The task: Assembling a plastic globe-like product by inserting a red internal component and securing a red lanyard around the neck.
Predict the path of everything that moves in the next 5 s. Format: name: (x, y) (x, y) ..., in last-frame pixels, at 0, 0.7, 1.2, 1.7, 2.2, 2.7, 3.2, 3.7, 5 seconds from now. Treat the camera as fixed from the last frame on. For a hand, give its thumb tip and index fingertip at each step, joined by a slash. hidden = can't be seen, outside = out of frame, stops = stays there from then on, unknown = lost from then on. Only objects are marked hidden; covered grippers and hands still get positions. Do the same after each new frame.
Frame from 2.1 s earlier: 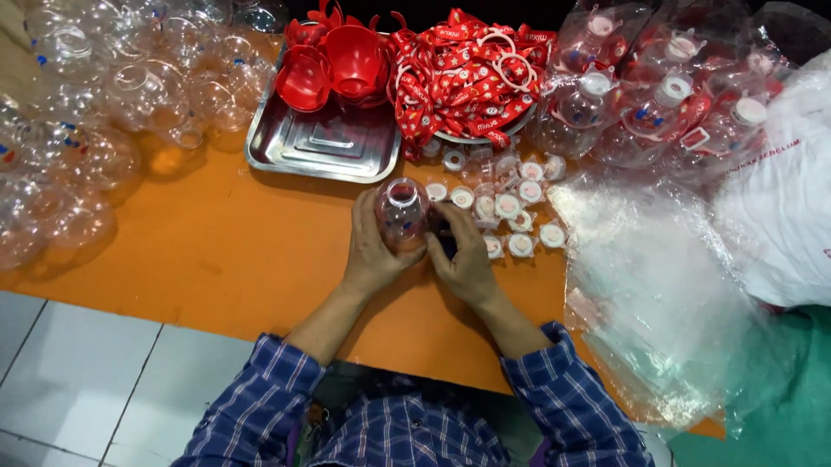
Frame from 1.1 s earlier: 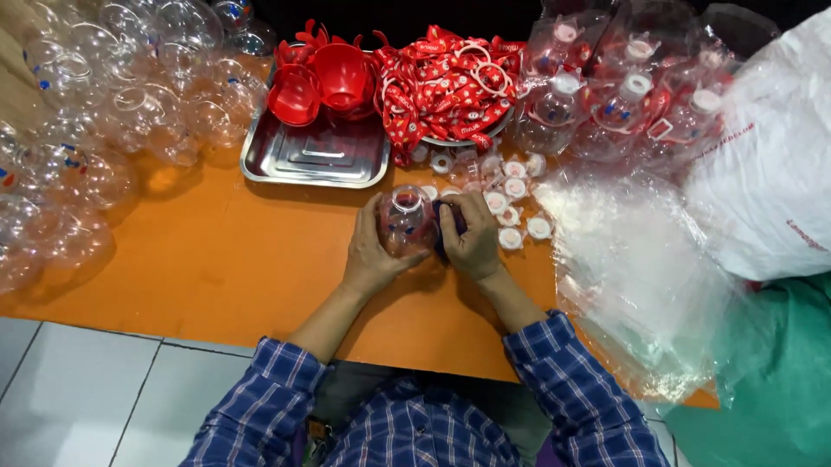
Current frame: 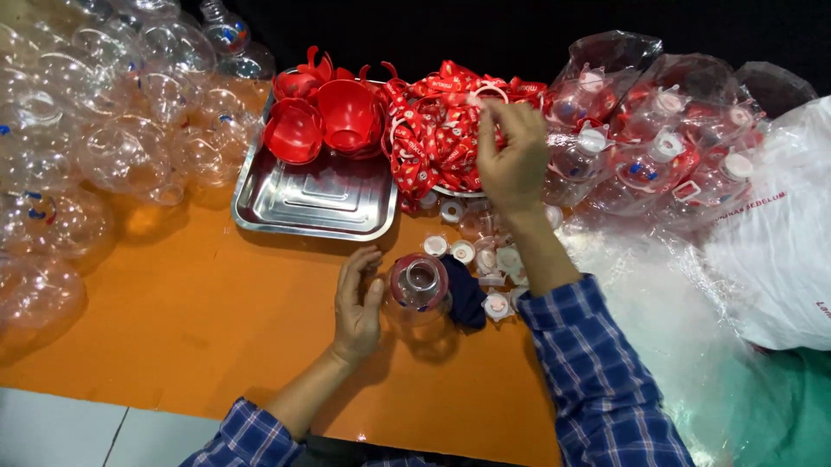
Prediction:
red printed lanyard with pink ring: (486, 104) (561, 287) (541, 332) (515, 359) (507, 337) (479, 353) (483, 380) (421, 393) (417, 362)
left hand: (376, 281)/(380, 255) (597, 198)/(607, 202) (552, 320)/(561, 312) (456, 373)/(492, 332) (396, 314)/(422, 299) (375, 382)/(396, 336) (453, 372)/(464, 380) (422, 324)/(432, 330) (396, 281)/(406, 291)
right hand: (483, 114)/(476, 110) (609, 213)/(616, 173) (586, 307)/(561, 299) (600, 310)/(567, 342) (645, 335)/(614, 351) (581, 303)/(578, 270) (481, 368)/(467, 312) (438, 331)/(431, 340) (457, 288)/(442, 283)

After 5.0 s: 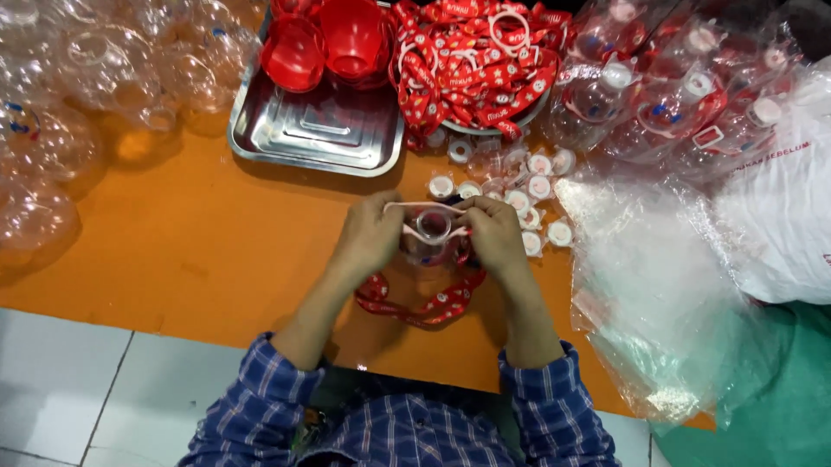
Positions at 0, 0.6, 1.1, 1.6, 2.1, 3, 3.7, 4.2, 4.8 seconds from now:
clear globe-shaped plastic bottle with red insert: (430, 236) (430, 236) (430, 236) (430, 236) (430, 236) (429, 229) (425, 213) (420, 222) (439, 226)
red printed lanyard with pink ring: (418, 292) (422, 294) (422, 299) (425, 299) (421, 297) (396, 291) (410, 291) (408, 296) (415, 297)
left hand: (400, 209)/(410, 221) (383, 228)/(389, 237) (385, 243)/(402, 203) (392, 231)/(416, 206) (402, 226)/(419, 204) (397, 194)/(412, 169) (399, 207)/(409, 177) (414, 259)/(418, 184) (434, 265)/(426, 188)
right hand: (462, 220)/(447, 214) (464, 232)/(452, 235) (466, 235)/(450, 220) (462, 228)/(456, 215) (457, 241)/(460, 218) (403, 261)/(424, 195) (422, 250)/(449, 184) (412, 252)/(443, 185) (417, 253)/(443, 190)

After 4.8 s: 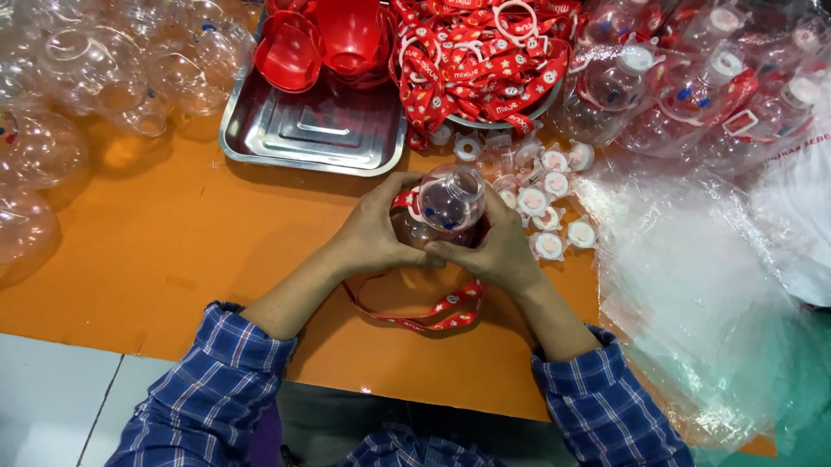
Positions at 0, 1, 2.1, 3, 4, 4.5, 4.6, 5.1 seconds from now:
clear globe-shaped plastic bottle with red insert: (443, 209) (443, 213) (435, 222) stops
red printed lanyard with pink ring: (418, 301) (438, 299) (439, 297) (420, 303) stops
small white bottle cap: hidden hidden (513, 223) (502, 201) (435, 207) (443, 207) (458, 209) (436, 205)
left hand: (439, 264)/(427, 178) (438, 260)/(433, 173) (427, 272)/(436, 186) (450, 273)/(443, 194) stops
right hand: (419, 250)/(446, 178) (528, 177)/(522, 157) (504, 233)/(513, 215) (497, 207)/(509, 182) (434, 230)/(426, 184) (424, 246)/(455, 171) (428, 250)/(447, 151) (424, 240)/(450, 138)

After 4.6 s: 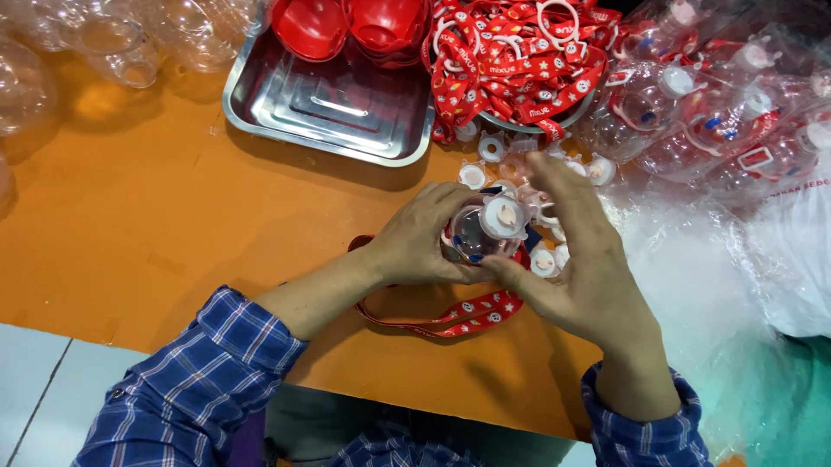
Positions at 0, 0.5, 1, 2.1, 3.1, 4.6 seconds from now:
clear globe-shaped plastic bottle with red insert: (475, 235) (476, 233) (478, 233) (479, 233) (479, 231) (499, 233)
red printed lanyard with pink ring: (452, 315) (455, 315) (452, 314) (456, 314) (457, 313) (455, 350)
left hand: (486, 278)/(487, 199) (485, 277)/(490, 199) (492, 280)/(489, 198) (495, 277)/(487, 201) (496, 276)/(490, 195) (496, 255)/(465, 248)
right hand: (490, 263)/(529, 158) (485, 251)/(534, 143) (493, 234)/(527, 151) (487, 237)/(537, 145) (493, 227)/(526, 160) (549, 248)/(526, 245)

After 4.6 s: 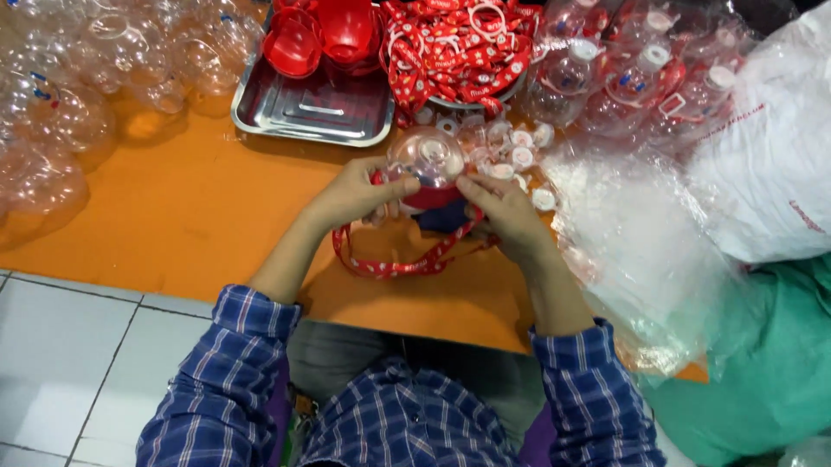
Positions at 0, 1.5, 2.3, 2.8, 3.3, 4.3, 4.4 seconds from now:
clear globe-shaped plastic bottle with red insert: (426, 171) (405, 173) (400, 158) (408, 150) stops
red printed lanyard with pink ring: (405, 263) (403, 221) (406, 204) (401, 210) (398, 219) (414, 233) (416, 233)
left hand: (421, 184)/(406, 188) (343, 177)/(361, 154) (402, 195)/(390, 144) (409, 190)/(404, 141) (413, 188)/(399, 147) (413, 211)/(381, 102) (420, 201)/(382, 98)
right hand: (460, 175)/(453, 182) (473, 208)/(463, 206) (432, 194)/(446, 148) (398, 184)/(445, 121) (388, 189)/(447, 142) (410, 204)/(445, 131) (412, 196)/(441, 124)

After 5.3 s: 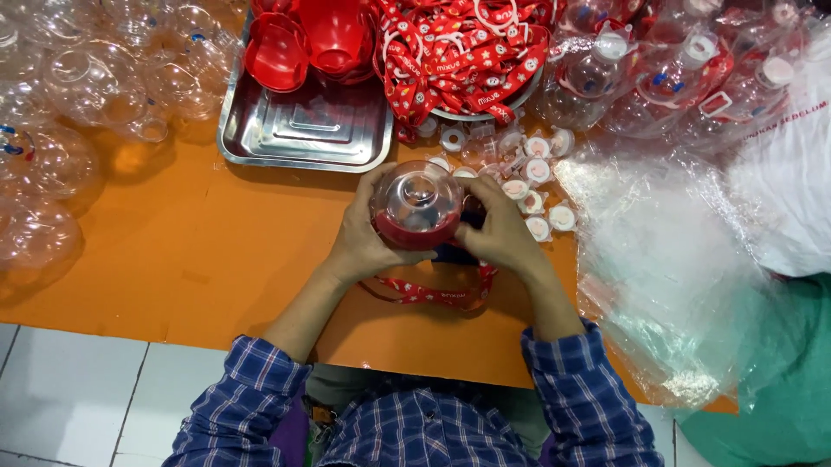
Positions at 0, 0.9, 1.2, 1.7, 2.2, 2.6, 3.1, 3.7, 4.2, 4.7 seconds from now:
red printed lanyard with pink ring: (431, 292) (432, 287) (434, 287) (425, 281) (419, 278) stops
left hand: (437, 257)/(399, 165) (440, 262)/(403, 172) (413, 271)/(391, 160) (344, 194)/(377, 168) (354, 184)/(387, 178) (357, 179)/(389, 177) (355, 179)/(387, 180) (359, 152)/(380, 156) (388, 168)/(382, 153) (388, 169)/(385, 159)
right hand: (451, 232)/(444, 185) (458, 254)/(469, 197) (447, 261)/(458, 209) (466, 235)/(469, 211) (500, 208)/(478, 211) (486, 204)/(476, 215) (491, 199)/(482, 212) (482, 176)/(483, 171) (454, 188)/(455, 186) (444, 216)/(451, 209)

